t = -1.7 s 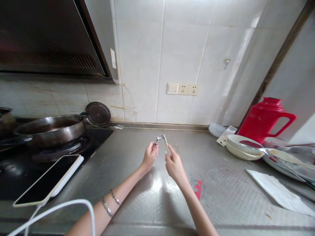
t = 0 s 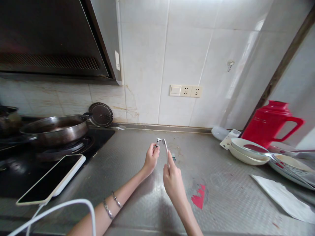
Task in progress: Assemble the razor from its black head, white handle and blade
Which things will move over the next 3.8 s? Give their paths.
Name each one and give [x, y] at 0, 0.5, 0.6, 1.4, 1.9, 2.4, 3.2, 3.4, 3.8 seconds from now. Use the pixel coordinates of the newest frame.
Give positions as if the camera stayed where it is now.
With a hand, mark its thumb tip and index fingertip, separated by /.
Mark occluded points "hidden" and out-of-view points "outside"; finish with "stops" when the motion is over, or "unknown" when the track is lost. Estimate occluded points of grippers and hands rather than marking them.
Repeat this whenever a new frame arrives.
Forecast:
razor handle with black grip and silver-white top: [157, 144] [157, 144] [157, 144] [155, 149] [156, 153] [157, 156] [157, 153] stops
white toothbrush with dark bristles: [167, 153] [173, 141] [175, 137] [170, 144] [169, 145] [168, 146] [173, 144] [169, 145] [172, 144]
left hand: [160, 148]/[160, 148] [158, 145]/[159, 147] [157, 144]/[159, 147] [161, 148]/[156, 155] [165, 153]/[157, 157] [165, 160]/[155, 159] [164, 151]/[158, 157] [165, 150]/[160, 157] [162, 151]/[158, 157]
right hand: [167, 165]/[168, 151] [172, 151]/[171, 144] [173, 147]/[172, 141] [172, 141]/[176, 152] unknown

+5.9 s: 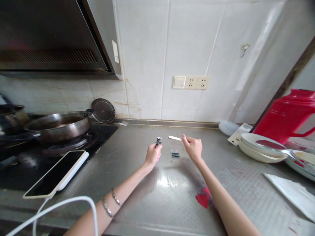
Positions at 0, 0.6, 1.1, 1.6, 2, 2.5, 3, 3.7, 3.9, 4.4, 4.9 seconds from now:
white toothbrush with dark bristles: [180, 140] [175, 141] [172, 144] [185, 132] [175, 145] [169, 162] stops
black razor blade cartridge: [175, 153] [175, 153] [175, 153] [175, 153] [175, 153] [175, 153] [175, 153] [174, 153] [174, 153] [173, 150] [164, 134]
left hand: [163, 146]/[158, 151] [161, 147]/[156, 153] [160, 147]/[156, 153] [157, 143]/[151, 149] [158, 144]/[153, 150] [158, 145]/[153, 150] [161, 146]/[155, 151] [161, 146]/[155, 152] [161, 146]/[155, 151] [160, 146]/[155, 151] [156, 142]/[160, 145]
right hand: [183, 136]/[186, 147] [179, 136]/[183, 148] [177, 138]/[181, 149] [185, 134]/[183, 137] [175, 144]/[175, 150] [168, 157]/[170, 160] [178, 152]/[176, 152] [176, 153]/[176, 155] [176, 152]/[176, 155] [177, 150]/[175, 152] [167, 135]/[166, 138]

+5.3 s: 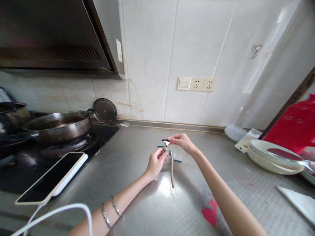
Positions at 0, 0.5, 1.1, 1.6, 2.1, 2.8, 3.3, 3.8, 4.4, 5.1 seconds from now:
right hand: [168, 139]/[167, 141] [169, 139]/[167, 141] [169, 140]/[167, 141] [169, 141]/[168, 143] [170, 141]/[170, 143] [171, 141]/[170, 142] [171, 141]/[170, 143] [171, 142]/[171, 143] [172, 142]/[171, 144] [173, 144]/[173, 145]

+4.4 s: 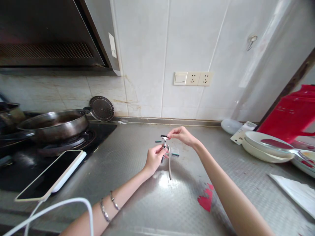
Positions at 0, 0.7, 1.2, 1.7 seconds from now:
razor handle with black grip and silver-white top: [164, 146] [164, 146] [164, 144] [157, 146]
black razor blade cartridge: [164, 136] [165, 137] [165, 136] [157, 134]
left hand: [167, 148]/[168, 148] [168, 149]/[169, 149] [167, 148]/[168, 149] [164, 144]/[159, 143]

